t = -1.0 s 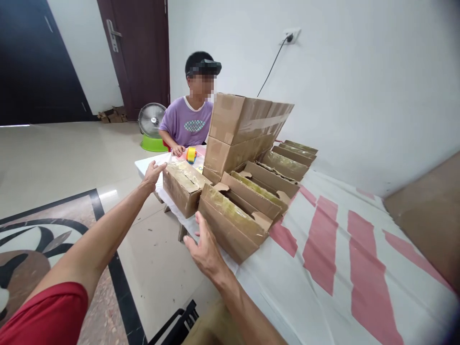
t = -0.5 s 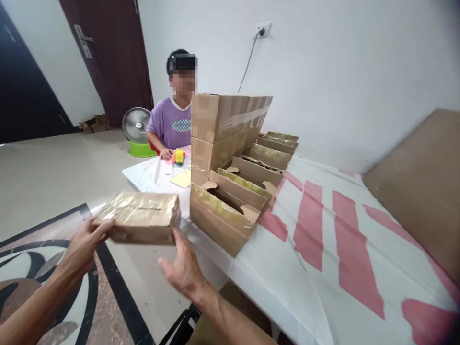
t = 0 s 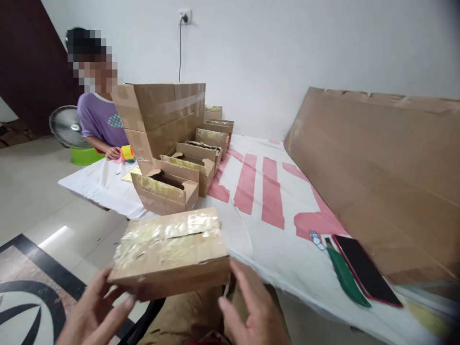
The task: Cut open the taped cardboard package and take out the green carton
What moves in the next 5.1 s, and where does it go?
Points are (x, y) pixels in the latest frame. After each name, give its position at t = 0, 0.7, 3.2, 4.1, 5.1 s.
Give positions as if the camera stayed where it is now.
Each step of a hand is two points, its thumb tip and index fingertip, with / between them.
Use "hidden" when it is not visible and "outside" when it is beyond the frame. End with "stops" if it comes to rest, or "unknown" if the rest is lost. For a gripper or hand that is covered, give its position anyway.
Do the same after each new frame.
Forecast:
taped cardboard package: (171, 252) (251, 229) (268, 230) (269, 235) (270, 238)
green utility knife: (345, 273) (345, 273) hidden (321, 229) hidden
right hand: (227, 297)/(225, 258) (280, 275)/(283, 253) unknown

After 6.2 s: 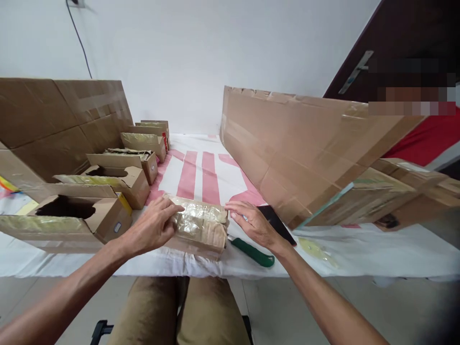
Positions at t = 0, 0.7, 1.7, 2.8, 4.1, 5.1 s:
taped cardboard package: (198, 227) (187, 227) stops
green carton: hidden (178, 223) (178, 223) (178, 223) (178, 223) (169, 221)
open cardboard box: (70, 220) (70, 220) (70, 220) (70, 220) (114, 176) (111, 177)
open cardboard box: (109, 183) (109, 183) (109, 183) (109, 183) (129, 156) (128, 155)
open cardboard box: (133, 164) (133, 164) (133, 164) (133, 164) (141, 143) (140, 141)
open cardboard box: (144, 146) (144, 146) (144, 146) (144, 146) (153, 130) (151, 129)
left hand: (168, 221)/(182, 214) (156, 249)/(165, 247) (177, 219)/(179, 225) (82, 253)/(67, 247) (129, 191)/(115, 185) (154, 223)/(160, 220)
right hand: (233, 213)/(221, 208) (215, 194)/(211, 196) (195, 223)/(202, 229) (221, 224)/(221, 212) (221, 223)/(221, 213) (178, 227)/(176, 221)

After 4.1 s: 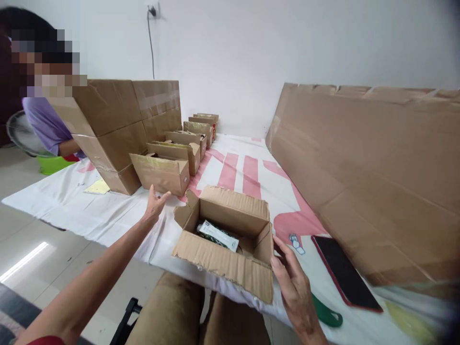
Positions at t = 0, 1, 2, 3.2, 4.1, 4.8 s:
green carton: (218, 236) (207, 230) (96, 277) (156, 192) stops
left hand: (173, 190)/(161, 181) (194, 231)/(200, 228) (86, 279)/(102, 245) (149, 197)/(148, 188) (176, 252)/(177, 222) (200, 226)/(196, 215)
right hand: (273, 255)/(270, 238) (215, 239)/(212, 230) (129, 285)/(119, 239) (167, 198)/(171, 191) outside/(193, 344) (264, 272)/(279, 231)

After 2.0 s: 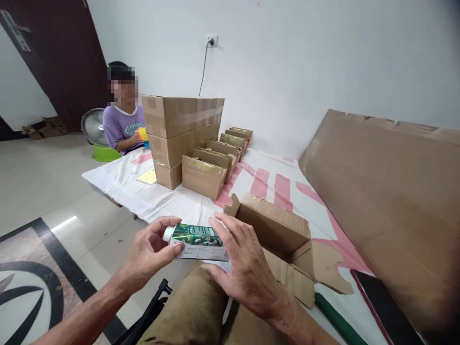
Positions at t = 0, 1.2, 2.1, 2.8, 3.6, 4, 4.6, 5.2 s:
taped cardboard package: (277, 244) (277, 244) (277, 244) (277, 247) (248, 244) (252, 243) (258, 251) (191, 195)
green carton: (198, 241) (196, 193) (197, 194) (197, 194) (197, 194) (197, 194) (197, 194) hidden
left hand: (184, 243)/(179, 224) (188, 196)/(187, 188) (217, 248)/(217, 223) (246, 230)/(237, 220) (217, 233)/(213, 224) (219, 230)/(214, 218) (220, 229)/(218, 220) (170, 185)/(168, 182)
right hand: (205, 257)/(208, 220) (204, 200)/(207, 195) (242, 335)/(232, 331) (307, 286)/(322, 253) (321, 265)/(305, 238) (307, 229)/(283, 222) unknown

